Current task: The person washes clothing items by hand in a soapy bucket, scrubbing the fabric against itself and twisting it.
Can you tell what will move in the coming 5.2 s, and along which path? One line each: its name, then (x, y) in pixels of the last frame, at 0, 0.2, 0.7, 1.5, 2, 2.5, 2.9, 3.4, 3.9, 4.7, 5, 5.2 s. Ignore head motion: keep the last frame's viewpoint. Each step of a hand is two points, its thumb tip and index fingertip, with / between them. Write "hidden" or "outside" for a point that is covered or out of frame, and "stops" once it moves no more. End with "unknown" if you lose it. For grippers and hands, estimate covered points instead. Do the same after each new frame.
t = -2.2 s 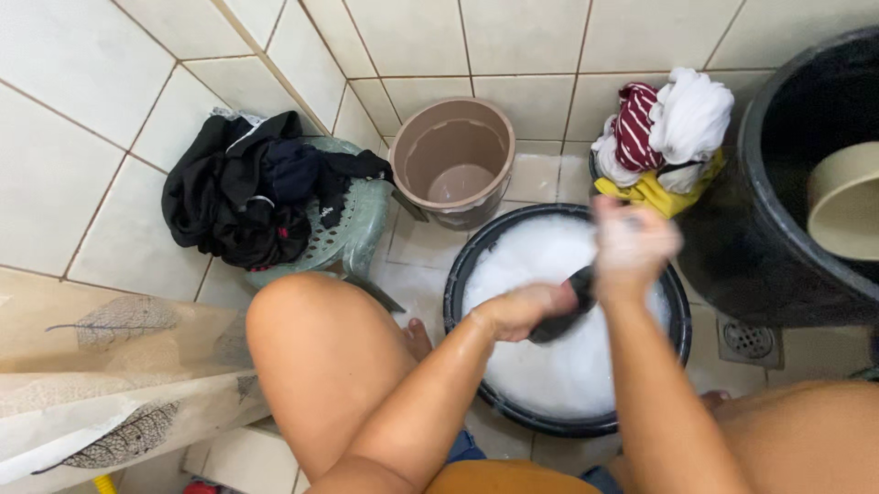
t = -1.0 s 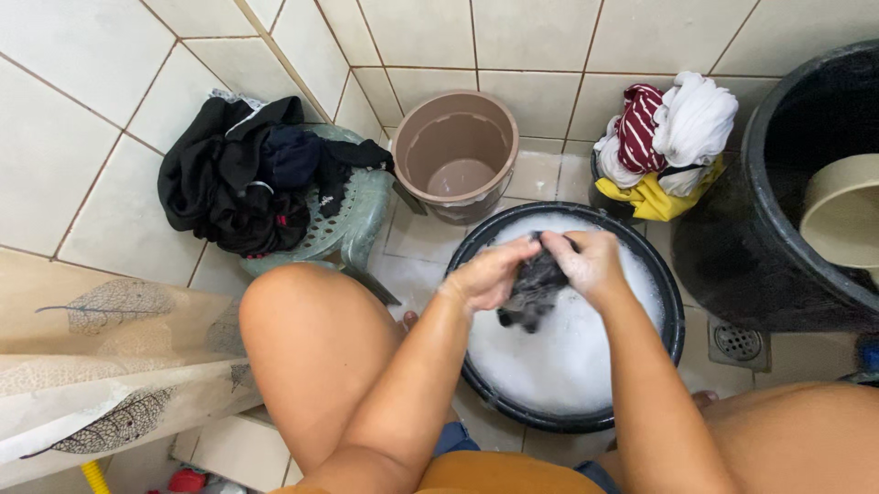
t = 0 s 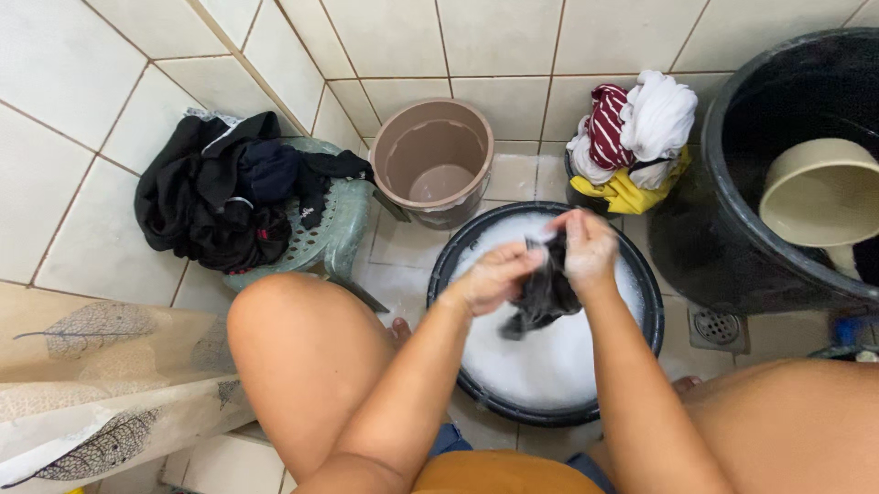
small black garment: (544, 288) (532, 284) (533, 304) (536, 291) (526, 277) (533, 300) (548, 294) (501, 274) (540, 279) (534, 258) (529, 304) (549, 290)
left hand: (538, 252)/(547, 259) (536, 257)/(539, 263) (536, 258)/(544, 270) (540, 248)/(549, 244) (523, 246)/(531, 249) (535, 245)/(551, 258) (546, 278)/(550, 301) (494, 227)/(514, 234) (501, 242)/(508, 255) (512, 244)/(518, 255) (535, 250)/(553, 267) (515, 232)/(545, 247)
right hand: (570, 214)/(558, 232) (563, 213)/(578, 243) (546, 216)/(552, 238) (549, 217)/(551, 201) (551, 243)/(562, 254) (541, 217)/(547, 237) (554, 197)/(562, 220) (512, 239)/(504, 231) (460, 262)/(476, 266) (580, 206)/(576, 227) (532, 219)/(536, 234) (495, 252)/(500, 261)

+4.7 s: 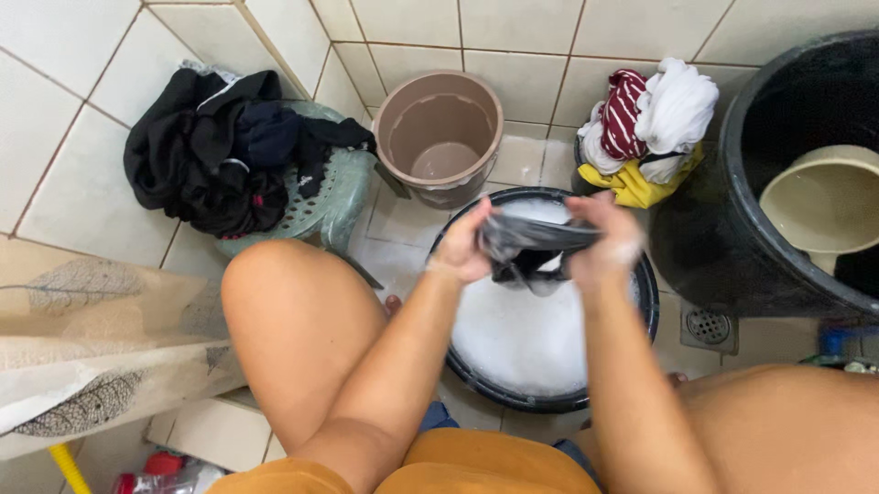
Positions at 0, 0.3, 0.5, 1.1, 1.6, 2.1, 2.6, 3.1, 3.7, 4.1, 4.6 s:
small black garment: (536, 247) (527, 293) (549, 280) (509, 297) (533, 271) (523, 289) (523, 296) (539, 280) (528, 270) (541, 278) (528, 281)
left hand: (514, 232)/(520, 243) (536, 240)/(553, 257) (518, 220)/(546, 237) (509, 221)/(538, 239) (529, 226)/(544, 239) (529, 239)/(541, 246) (552, 311)/(556, 316) (510, 236)/(531, 238) (529, 246)/(543, 241) (502, 215)/(516, 234) (525, 235)/(543, 242)
right hand: (586, 197)/(580, 218) (536, 207)/(539, 223) (497, 239)/(500, 248) (521, 214)/(532, 232) (554, 205)/(555, 212) (507, 223)/(520, 239) (532, 223)/(542, 228) (486, 255)/(495, 244) (554, 213)/(557, 214) (506, 243)/(512, 236) (543, 214)/(548, 218)

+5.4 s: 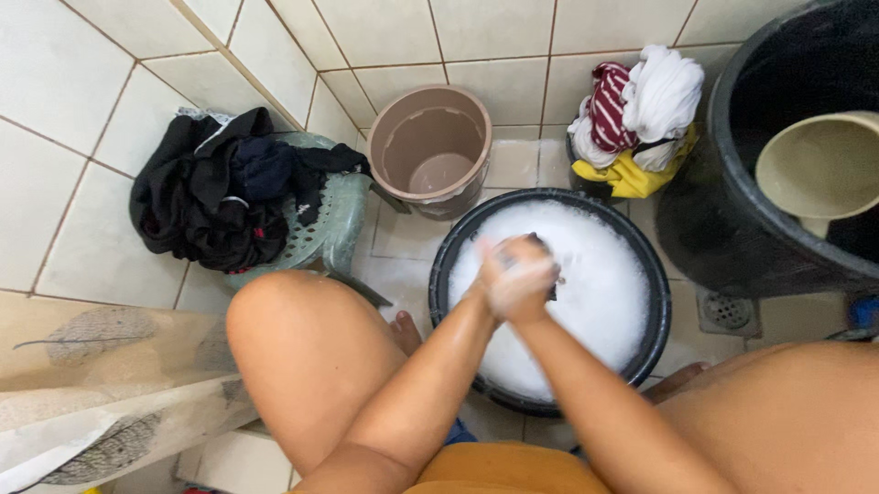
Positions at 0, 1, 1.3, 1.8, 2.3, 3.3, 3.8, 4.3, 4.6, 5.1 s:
small black garment: (545, 272) (553, 291) (550, 255) (510, 267) (522, 268) (534, 263) (496, 209) (458, 156) (430, 165) (430, 165)
left hand: (515, 233)/(550, 246) (523, 249)/(535, 260) (504, 236)/(536, 254) (537, 287)/(519, 241) (568, 284)/(544, 267) (544, 255)/(551, 240) (527, 231)/(531, 258) (431, 227)/(434, 233) (464, 242)/(466, 245) (508, 249)/(532, 252)
right hand: (507, 234)/(522, 243) (500, 236)/(513, 251) (486, 247)/(503, 267) (528, 220)/(522, 240) (551, 238)/(531, 250) (544, 250)/(533, 245) (535, 247)/(535, 256) (547, 208)/(527, 200) (534, 313)/(556, 299) (524, 250)/(520, 234)

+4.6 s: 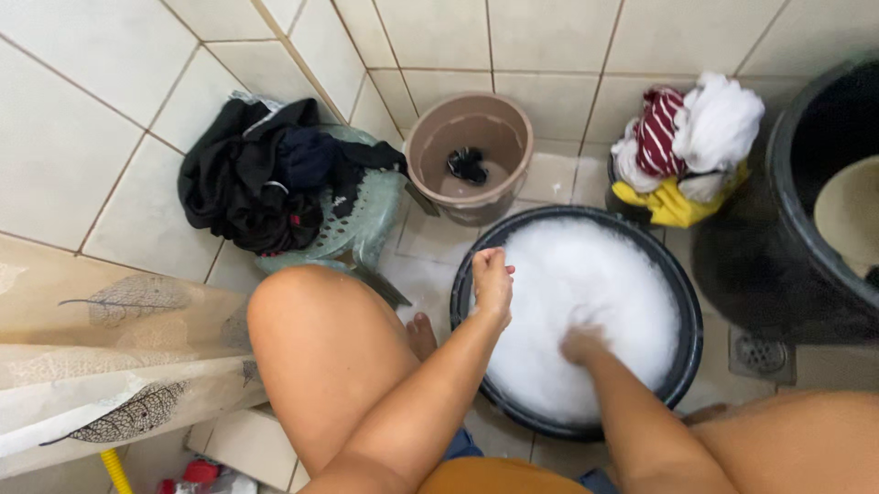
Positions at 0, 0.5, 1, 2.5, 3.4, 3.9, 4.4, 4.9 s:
small tan garment: hidden (553, 289) (576, 285) (577, 340) (589, 304) (576, 301) (585, 304) (587, 305)
left hand: (499, 252)/(500, 256) (544, 264)/(568, 269) (556, 251)/(572, 254) (582, 261)/(596, 286) (570, 274)/(596, 270) (570, 272)/(591, 269) (571, 259)/(592, 275) (581, 260)/(599, 267)
right hand: (561, 331)/(585, 319) (563, 266)/(560, 250) (539, 278)/(535, 276) (570, 242)/(577, 258) (525, 271)/(518, 271) (595, 233)/(591, 238) (534, 256)/(542, 268) (606, 226)/(593, 243)

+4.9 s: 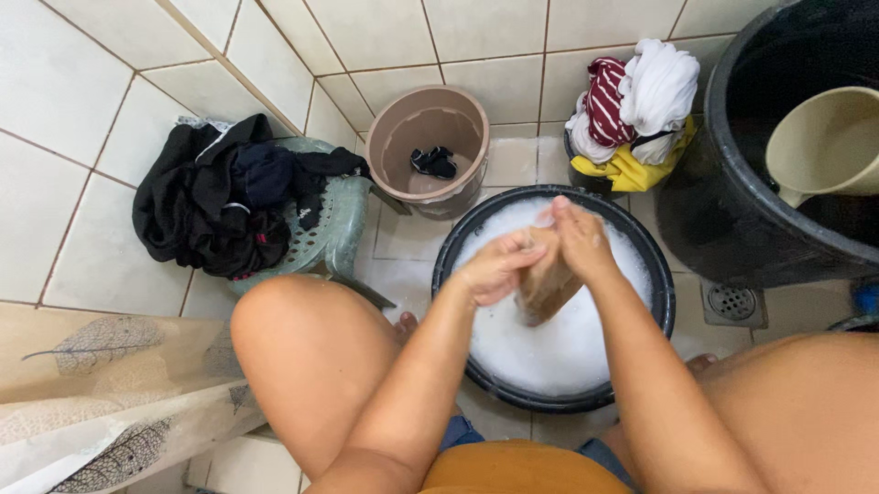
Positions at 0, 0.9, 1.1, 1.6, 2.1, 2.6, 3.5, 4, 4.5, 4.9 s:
small tan garment: (547, 281) (541, 273) (541, 251) (567, 277) (496, 294) (529, 322) (525, 328) (541, 263) (547, 277) (500, 276)
left hand: (535, 238)/(554, 243) (518, 232)/(537, 238) (506, 221)/(538, 237) (517, 228)/(536, 247) (514, 253)/(522, 258) (538, 245)/(548, 256) (527, 247)/(554, 252) (522, 260)/(529, 267) (540, 245)/(547, 255) (545, 291)/(548, 298)
right hand: (556, 202)/(547, 219) (547, 221)/(549, 228) (575, 200)/(575, 219) (522, 221)/(536, 237) (517, 229)/(515, 249) (508, 232)/(524, 248) (502, 240)/(513, 260) (560, 212)/(557, 221) (532, 220)/(539, 247) (502, 239)/(490, 246)

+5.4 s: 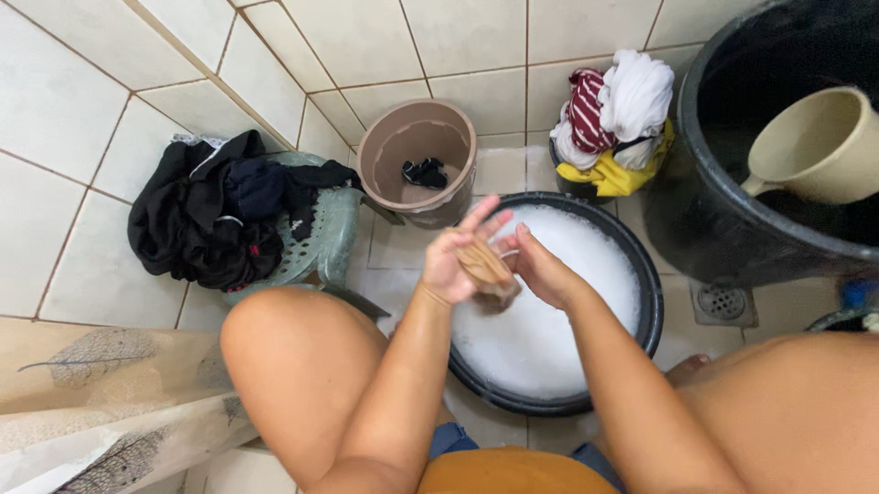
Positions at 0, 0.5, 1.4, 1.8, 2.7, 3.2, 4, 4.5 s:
small tan garment: (488, 272) (525, 289) (536, 296) (511, 270) (509, 282) (553, 293) (521, 295) (501, 281)
left hand: (462, 234)/(495, 198) (490, 239)/(505, 250) (496, 234)/(528, 238) (478, 246)/(487, 255) (513, 270)/(513, 266) (492, 237)/(517, 244) (501, 269)/(520, 255) (490, 243)/(507, 244)
right hand: (521, 229)/(495, 248) (510, 270)/(508, 275) (500, 236)/(506, 243) (536, 234)/(534, 249) (510, 230)/(519, 253) (489, 276)/(493, 271) (489, 254)/(497, 271) (519, 235)/(512, 232)

